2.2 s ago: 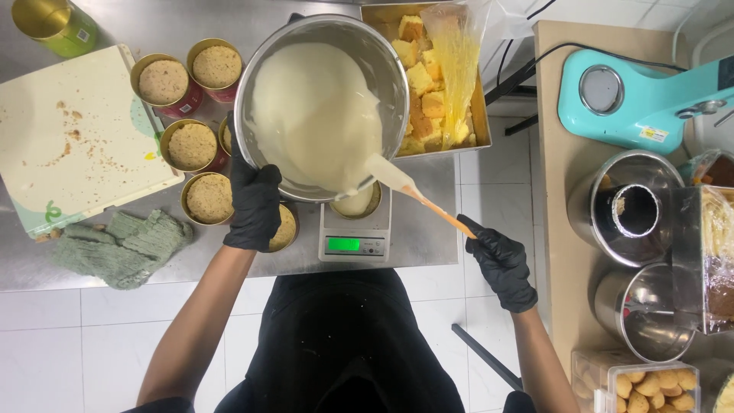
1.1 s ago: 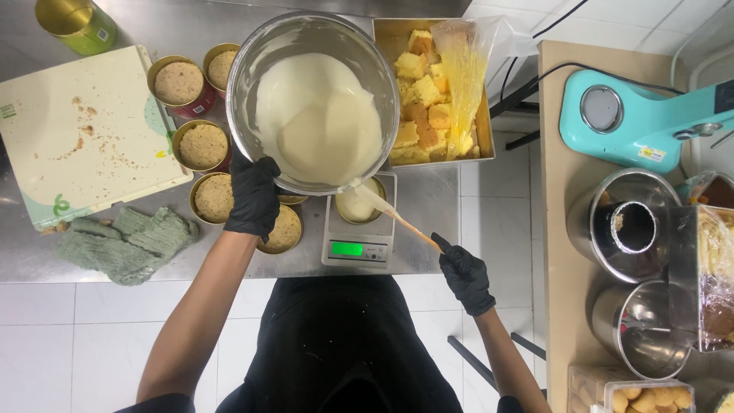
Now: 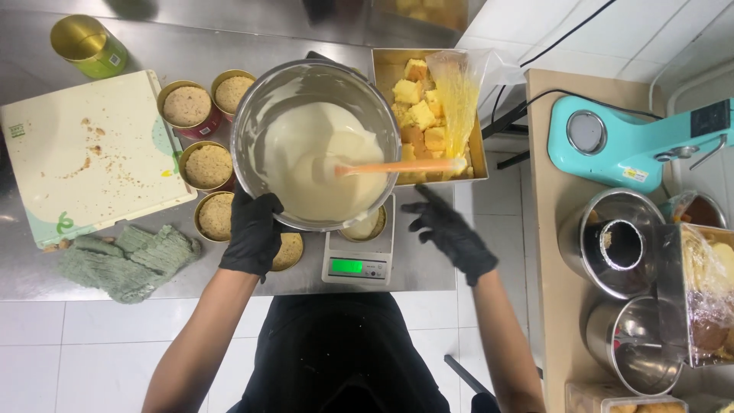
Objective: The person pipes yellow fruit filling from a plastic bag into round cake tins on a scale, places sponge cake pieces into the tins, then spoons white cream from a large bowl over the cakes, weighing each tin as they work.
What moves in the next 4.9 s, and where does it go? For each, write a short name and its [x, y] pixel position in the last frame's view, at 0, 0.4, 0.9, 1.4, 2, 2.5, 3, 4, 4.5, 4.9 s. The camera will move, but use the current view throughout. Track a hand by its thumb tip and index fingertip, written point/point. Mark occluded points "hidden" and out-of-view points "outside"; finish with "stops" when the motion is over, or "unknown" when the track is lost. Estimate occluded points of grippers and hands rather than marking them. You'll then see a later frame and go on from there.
large steel mixing bowl of white cream: [315, 145] [226, 161] [179, 184] [177, 182] [184, 184] [182, 188] [178, 188] [114, 221] [83, 238] [79, 241]
red round cake tin with gold rim: [364, 225] [377, 226] [396, 218] [368, 212] [395, 239] [424, 234] [428, 224] [351, 148] [352, 129] [352, 129]
left hand: [277, 202]/[265, 170] [210, 238]/[187, 205] [180, 267]/[162, 243] [179, 266]/[149, 230] [180, 266]/[156, 235] [181, 271]/[155, 235] [179, 274]/[151, 238] [134, 303]/[106, 278] [128, 312]/[106, 300] [121, 314]/[98, 302]
right hand: [425, 216]/[417, 191] [401, 235]/[402, 217] [416, 238]/[413, 214] [396, 226]/[381, 211] [419, 244]/[413, 228] [447, 236]/[448, 217] [451, 233]/[454, 206] [368, 162]/[367, 158] [342, 174]/[345, 176] [317, 146]/[313, 152]

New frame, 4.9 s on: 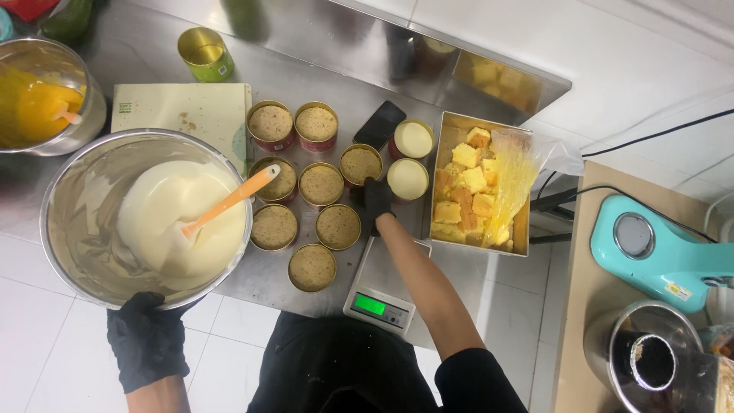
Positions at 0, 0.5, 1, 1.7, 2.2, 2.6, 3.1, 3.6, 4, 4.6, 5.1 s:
large steel mixing bowl of white cream: [147, 219] [169, 200] [218, 189] [223, 194] [278, 190] [342, 189] [353, 187] [403, 200] [420, 206] stops
orange-handled silicone spatula: [225, 204] [225, 204] [225, 204] [225, 204] [225, 204] [225, 204] [225, 204] [456, 256] [504, 258] [486, 287] [513, 278]
red round cake tin with gold rim: [360, 166] [403, 245] [407, 266] [403, 261] [415, 270] stops
left hand: [162, 296]/[145, 279] [179, 284]/[163, 259] [202, 270]/[186, 234] [202, 274]/[190, 236] [242, 263]/[229, 227] [295, 256]/[289, 218] [302, 248]/[296, 216] [340, 247]/[332, 185] [348, 247]/[351, 181] stops
right hand: [366, 177]/[361, 181] [420, 245]/[417, 251] [403, 277]/[414, 253] [387, 271]/[406, 244] [447, 264]/[443, 248] [415, 315]/[418, 301] [405, 310]/[415, 295] [462, 291]/[457, 257] [523, 305]/[507, 265] [496, 345]/[494, 319] [512, 338]/[511, 309]

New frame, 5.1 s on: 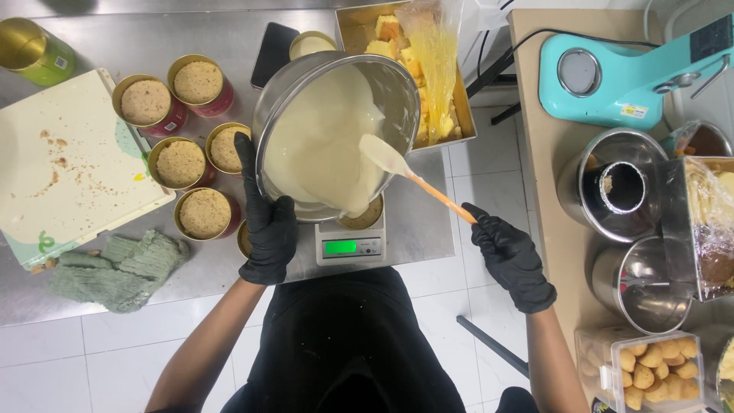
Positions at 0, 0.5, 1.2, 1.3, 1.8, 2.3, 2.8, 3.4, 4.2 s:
orange-handled silicone spatula: [421, 182] [413, 222] [407, 200] [407, 205] [415, 197] [407, 215] [420, 197] [407, 205] [420, 200]
right hand: [480, 238]/[470, 211] [475, 265]/[466, 251] [463, 247]/[454, 224] [462, 253]/[452, 231] [470, 247]/[466, 227] [464, 258]/[455, 240] [475, 244]/[469, 224] [465, 252]/[457, 246] [478, 247]/[475, 227]

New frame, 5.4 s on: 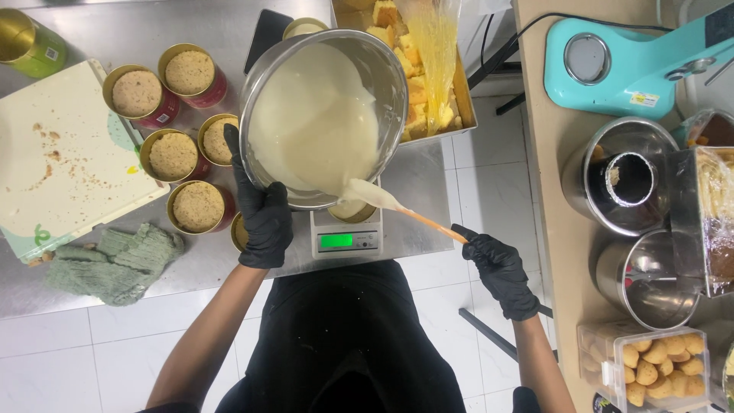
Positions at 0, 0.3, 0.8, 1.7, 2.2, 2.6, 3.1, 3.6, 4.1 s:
large steel mixing bowl of white cream: [323, 119] [313, 114] [309, 108] [323, 112] [267, 133] [126, 161] [94, 204] stops
orange-handled silicone spatula: [408, 212] [419, 208] [424, 219] [418, 193] [203, 186] stops
red round cake tin with gold rim: [352, 205] [352, 205] [352, 205] [352, 205] [352, 205] [381, 209] [370, 198] [349, 225] [373, 216]
left hand: [281, 192]/[235, 137] [273, 186]/[238, 139] [264, 174]/[249, 140] [284, 176]/[252, 127] [240, 207]/[224, 176] [144, 251]/[106, 225] [123, 286]/[70, 258] [120, 280]/[79, 251] [124, 282]/[85, 252]
right hand: [467, 251]/[463, 250] [477, 253]/[472, 240] [481, 260]/[474, 242] [495, 239]/[480, 216] [385, 199]/[388, 170] [403, 218]/[399, 198] [396, 217]/[391, 186] [388, 223]/[370, 221] [401, 224]/[397, 206]

